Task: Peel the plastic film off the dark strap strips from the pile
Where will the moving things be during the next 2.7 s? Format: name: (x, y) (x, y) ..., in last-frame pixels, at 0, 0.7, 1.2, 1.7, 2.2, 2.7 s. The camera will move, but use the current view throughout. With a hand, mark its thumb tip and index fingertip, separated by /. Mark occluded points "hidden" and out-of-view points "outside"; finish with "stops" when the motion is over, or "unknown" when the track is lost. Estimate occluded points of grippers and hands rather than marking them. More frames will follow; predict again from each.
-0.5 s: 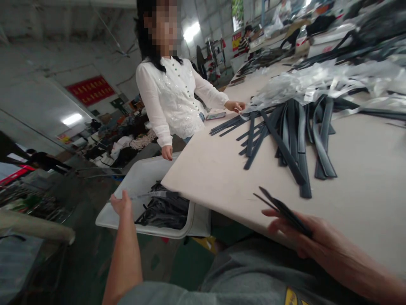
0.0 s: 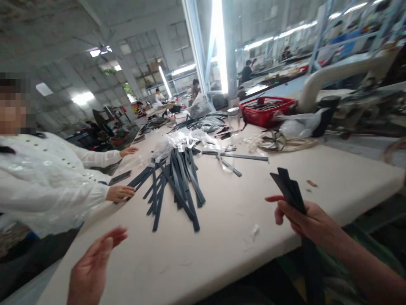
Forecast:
bunch of dark strap strips: (299, 212) (309, 197) (304, 200) (263, 208) (268, 204) (271, 201)
clear plastic film sleeve: hidden (225, 158) (229, 176) (251, 215) (250, 218) (249, 230)
left hand: (109, 242)/(116, 232) (231, 174)/(233, 163) (231, 183)/(232, 188) (236, 213)/(245, 217) (252, 226)/(249, 227) (253, 236)/(247, 231)
right hand: (275, 201)/(265, 201) (292, 181)/(281, 185) (283, 182)/(271, 191) (241, 193)/(252, 208) (243, 192)/(246, 195) (248, 189)/(249, 192)

